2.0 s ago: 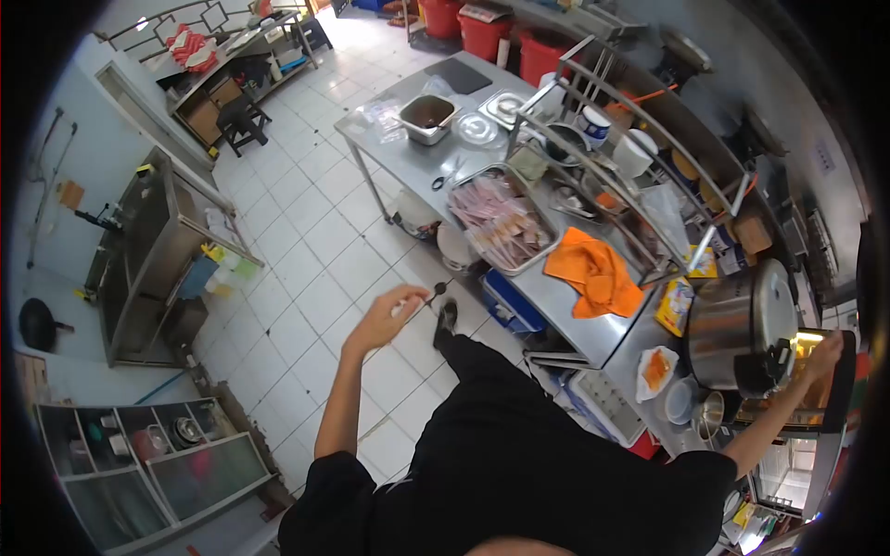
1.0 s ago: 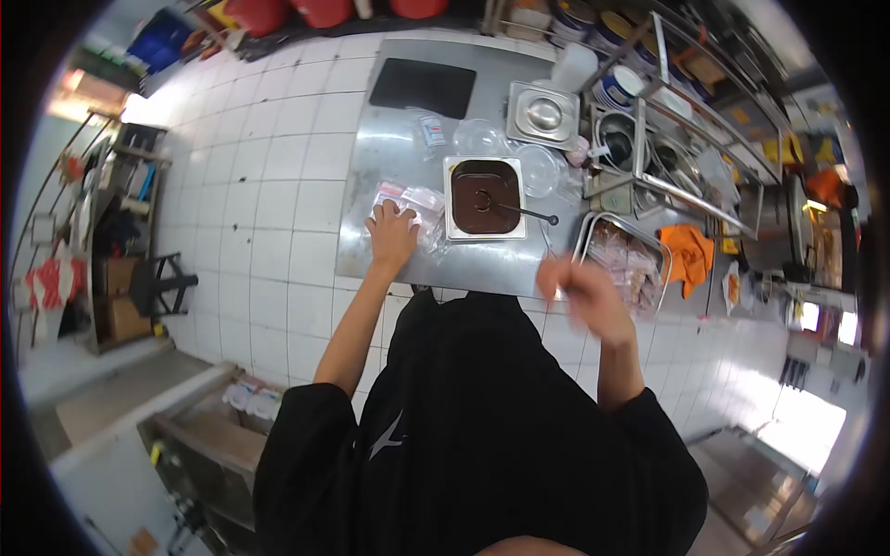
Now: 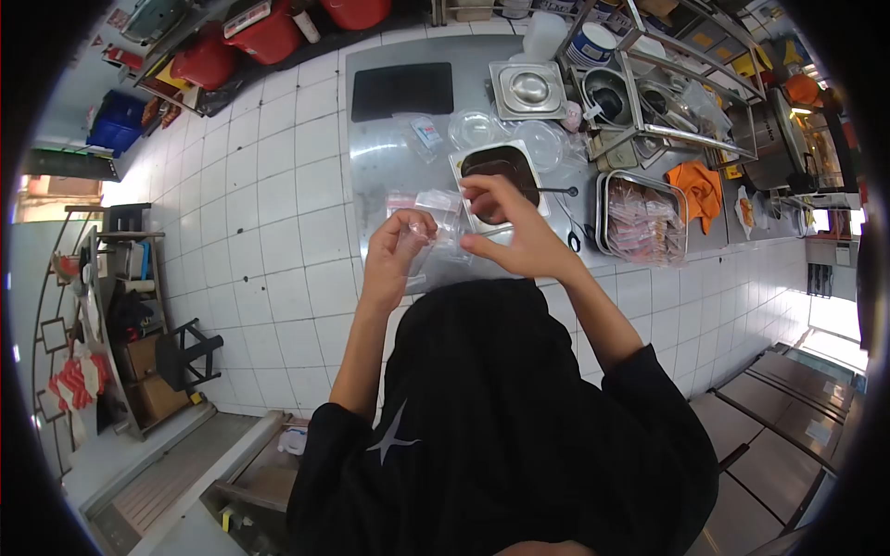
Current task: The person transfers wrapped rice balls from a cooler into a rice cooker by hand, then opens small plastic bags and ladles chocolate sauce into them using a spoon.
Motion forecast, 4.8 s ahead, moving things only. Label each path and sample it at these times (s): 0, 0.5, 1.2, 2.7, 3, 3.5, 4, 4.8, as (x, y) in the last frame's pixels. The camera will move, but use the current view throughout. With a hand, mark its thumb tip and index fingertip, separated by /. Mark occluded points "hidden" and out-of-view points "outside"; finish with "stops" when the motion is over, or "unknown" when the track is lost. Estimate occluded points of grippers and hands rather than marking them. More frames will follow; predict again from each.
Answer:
small clear zip bag: (424, 242) (450, 261) (466, 222) (465, 252) (462, 257) (463, 266) (472, 275) (440, 242)
left hand: (427, 229)/(426, 229) (447, 237)/(456, 241) (454, 229)/(456, 235) (464, 255)/(457, 260) (453, 257)/(443, 259) (480, 275)/(471, 241) (470, 287)/(478, 260) (454, 236)/(449, 226)
right hand: (470, 239)/(468, 203) (464, 262)/(470, 254) (484, 229)/(492, 233) (468, 252)/(475, 261) (472, 257)/(481, 263) (477, 259)/(487, 263) (450, 298)/(461, 291) (563, 211)/(560, 222)

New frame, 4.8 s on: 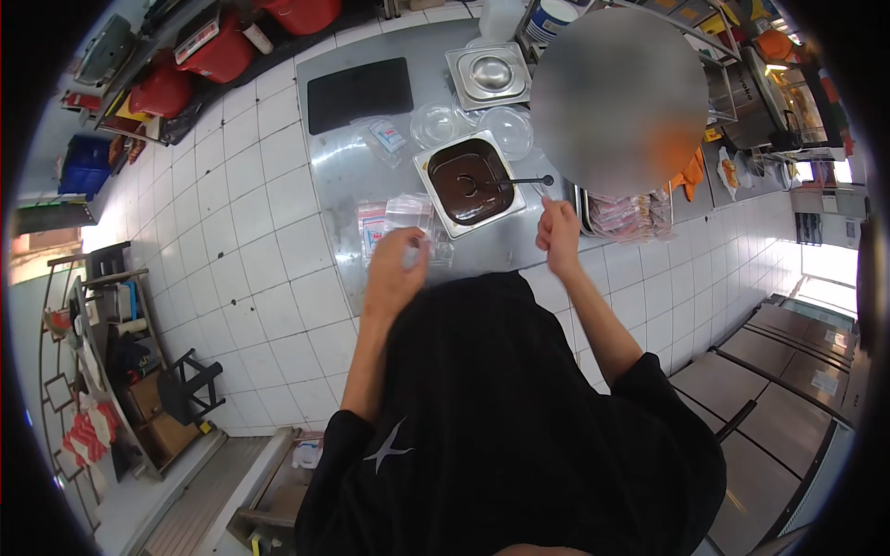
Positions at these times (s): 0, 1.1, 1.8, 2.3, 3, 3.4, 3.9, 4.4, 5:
black plastic ladle: (503, 182) (523, 170) (549, 152) (553, 161) (552, 178) (525, 190) (550, 166) (535, 164) (498, 196)
small clear zip bag: (413, 256) (438, 195) (443, 181) (480, 170) (470, 166) (456, 165) (471, 154) (442, 185) (551, 265)
left hand: (427, 247)/(421, 237) (450, 196)/(444, 178) (448, 188)/(444, 168) (498, 172)/(490, 150) (507, 164)/(495, 147) (502, 156)/(485, 139) (514, 151)/(499, 132) (471, 181)/(457, 172) (546, 306)/(557, 186)
right hand: (540, 202)/(538, 214) (595, 184)/(580, 179) (640, 189)/(626, 183) (655, 201)/(637, 194) (660, 263)/(637, 247) (608, 278)/(603, 279) (652, 257)/(631, 245) (605, 209)/(585, 202) (558, 278)/(548, 255)

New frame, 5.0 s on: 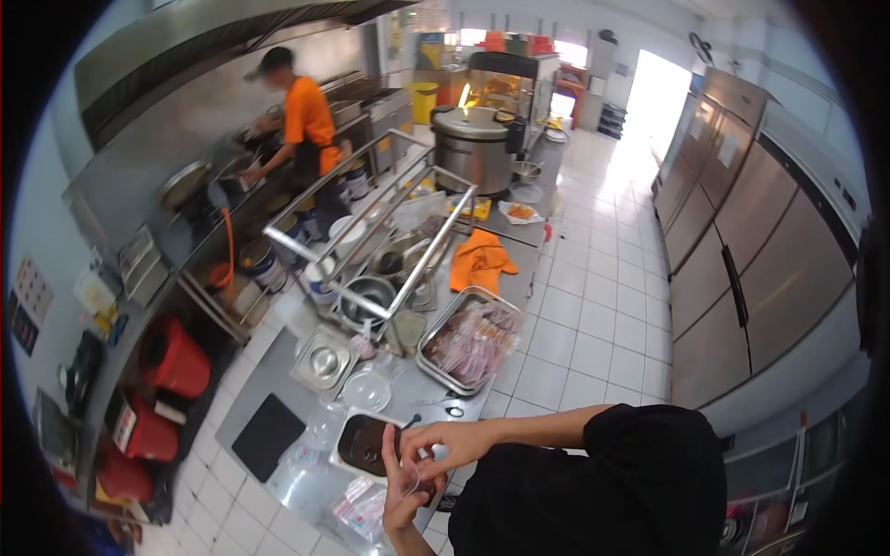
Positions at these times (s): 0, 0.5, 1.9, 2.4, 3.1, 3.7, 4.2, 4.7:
small clear zip bag: (416, 470) (514, 333) (529, 293) (529, 299) (499, 283) hidden hidden hidden
left hand: (427, 494)/(382, 427) (500, 333)/(497, 331) (523, 296)/(521, 292) (529, 299)/(526, 295) (455, 369)/(460, 374) (380, 503)/(367, 500) (380, 511)/(369, 500) (365, 507)/(364, 506)
right hand: (426, 472)/(412, 465) (530, 329)/(532, 326) (533, 289)/(532, 285) (535, 297)/(532, 293) (496, 274)/(494, 273) (459, 350)/(450, 351) (407, 483)/(399, 487) (400, 481)/(388, 482)

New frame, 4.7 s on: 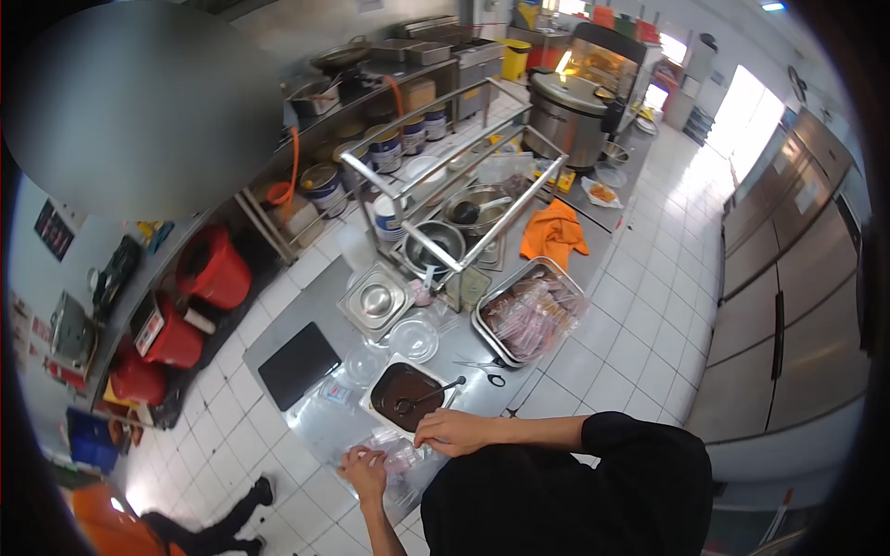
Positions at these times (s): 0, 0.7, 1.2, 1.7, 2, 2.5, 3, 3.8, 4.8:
small clear zip bag: (385, 457) (409, 455) (400, 459) (402, 457) (405, 464) (405, 468) (404, 468) (380, 448) (361, 445)
left hand: (383, 458)/(382, 457) (408, 461)/(409, 459) (413, 461)/(410, 462) (407, 462)/(407, 468) (400, 464)/(398, 470) (410, 470)/(387, 453) (421, 459)/(406, 448) (392, 439)/(386, 442) (373, 430)/(364, 431)
right hand: (431, 444)/(418, 443) (427, 453)/(430, 442) (407, 459)/(413, 457) (412, 460)/(423, 459) (413, 455)/(421, 453) (425, 461)/(432, 456) (415, 482)/(414, 468) (443, 383)/(448, 380) (458, 358)/(449, 364)

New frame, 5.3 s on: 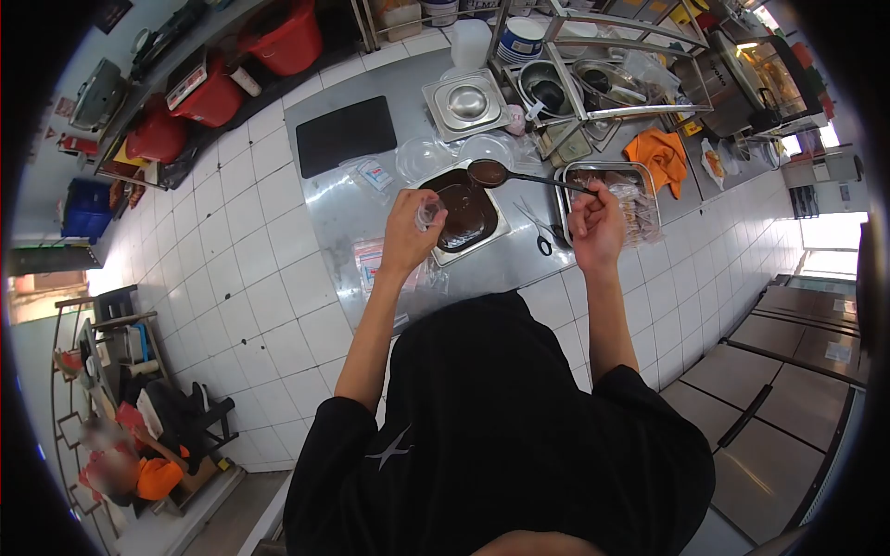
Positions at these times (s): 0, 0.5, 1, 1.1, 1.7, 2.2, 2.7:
black plastic ladle: (530, 178) (534, 180) (525, 185) (524, 185) (511, 203) (497, 217) (516, 186)
small clear zip bag: (428, 215) (442, 210) (455, 202) (454, 202) (447, 201) (429, 206) (454, 205)
left hand: (445, 215)/(435, 200) (449, 211)/(445, 194) (480, 204)/(469, 184) (482, 202)/(471, 182) (474, 203)/(464, 186) (465, 207)/(452, 189) (482, 205)/(467, 186)
right hand: (605, 190)/(591, 186) (625, 192)/(607, 191) (631, 200)/(609, 198) (635, 205)/(612, 201) (630, 257)/(601, 246) (616, 276)/(592, 264) (612, 225)/(589, 217)

